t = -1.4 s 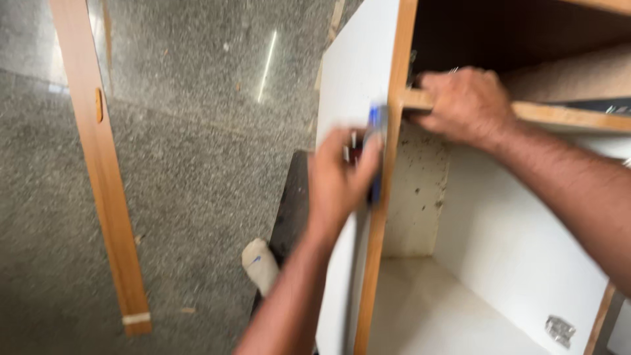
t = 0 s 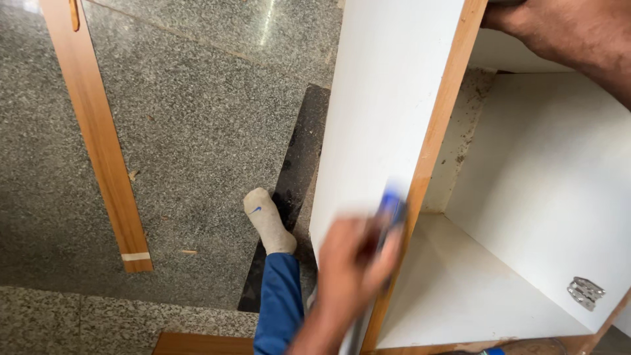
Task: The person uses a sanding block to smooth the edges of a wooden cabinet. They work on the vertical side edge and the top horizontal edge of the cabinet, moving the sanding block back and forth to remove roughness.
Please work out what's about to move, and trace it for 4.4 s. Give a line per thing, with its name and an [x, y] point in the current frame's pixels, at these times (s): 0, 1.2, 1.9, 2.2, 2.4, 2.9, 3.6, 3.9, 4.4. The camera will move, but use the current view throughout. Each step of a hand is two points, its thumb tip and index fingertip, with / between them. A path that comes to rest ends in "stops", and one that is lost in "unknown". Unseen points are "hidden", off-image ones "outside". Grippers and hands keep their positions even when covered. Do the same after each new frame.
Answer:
blue and grey sanding block (small hand plane): [385, 240] [421, 113] [404, 149] [336, 275] [324, 286] [338, 303] [346, 282] [385, 255] [433, 87]
left hand: [406, 231]/[395, 210] [432, 143]/[416, 143] [413, 150]/[405, 135] [336, 261]/[334, 248] [324, 277]/[323, 263] [336, 295]/[336, 279] [344, 275]/[345, 260] [383, 260]/[381, 237] [431, 109]/[421, 95]

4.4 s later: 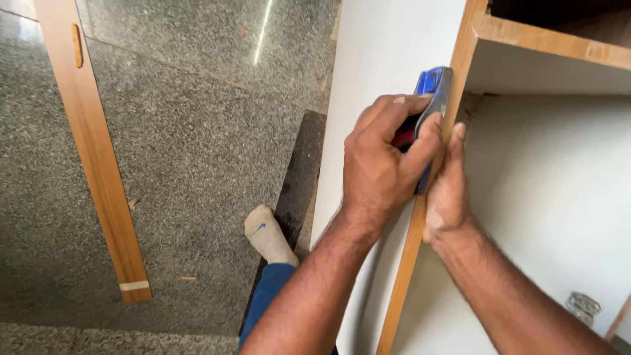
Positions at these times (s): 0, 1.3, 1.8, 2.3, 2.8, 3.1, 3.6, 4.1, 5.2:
blue and grey sanding block (small hand plane): [427, 126] [409, 234] [398, 266] [389, 274] [394, 260] [459, 9] outside outside outside
left hand: [426, 146]/[416, 133] [431, 202]/[419, 186] [420, 239]/[409, 223] [411, 247]/[401, 231] [412, 225]/[403, 207] [460, 37]/[442, 35] outside outside outside
right hand: [466, 124]/[409, 115] [470, 120]/[424, 118] [473, 106]/[423, 97] [473, 115]/[426, 107] [473, 109]/[427, 98] [474, 111]/[434, 99] [460, 123]/[438, 116] [465, 113]/[427, 125] [459, 120]/[426, 121]

